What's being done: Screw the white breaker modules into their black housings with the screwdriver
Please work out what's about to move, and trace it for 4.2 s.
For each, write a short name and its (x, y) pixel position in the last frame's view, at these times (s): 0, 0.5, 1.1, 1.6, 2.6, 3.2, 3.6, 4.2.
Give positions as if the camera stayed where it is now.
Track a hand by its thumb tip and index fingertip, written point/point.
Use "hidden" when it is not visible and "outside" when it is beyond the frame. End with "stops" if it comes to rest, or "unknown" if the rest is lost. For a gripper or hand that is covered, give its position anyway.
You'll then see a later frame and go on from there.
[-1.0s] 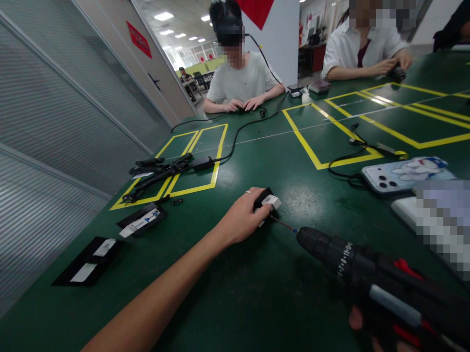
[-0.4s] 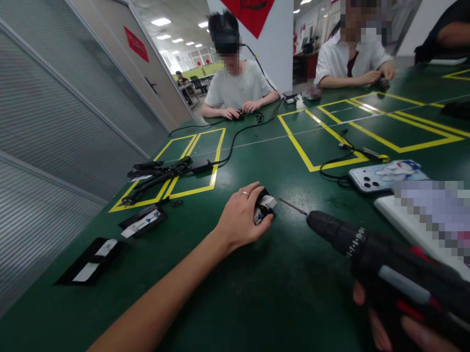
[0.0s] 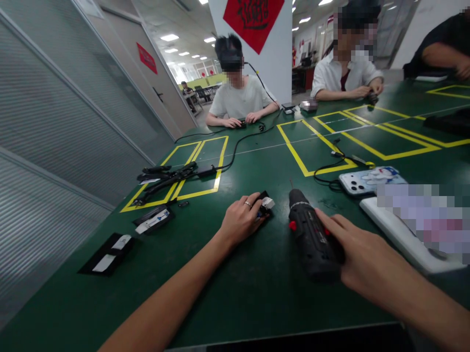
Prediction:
black and red cordless screwdriver: hidden (297, 220) (302, 238) stops
small black clip: hidden hidden hidden (226, 189) hidden (209, 197) hidden hidden
left hand: (265, 215)/(264, 202) (272, 216)/(263, 203) (271, 216)/(267, 203) (234, 193)/(231, 182) (212, 198)/(210, 192) (208, 201)/(209, 198) (214, 198)/(213, 195) (240, 203)/(244, 193)

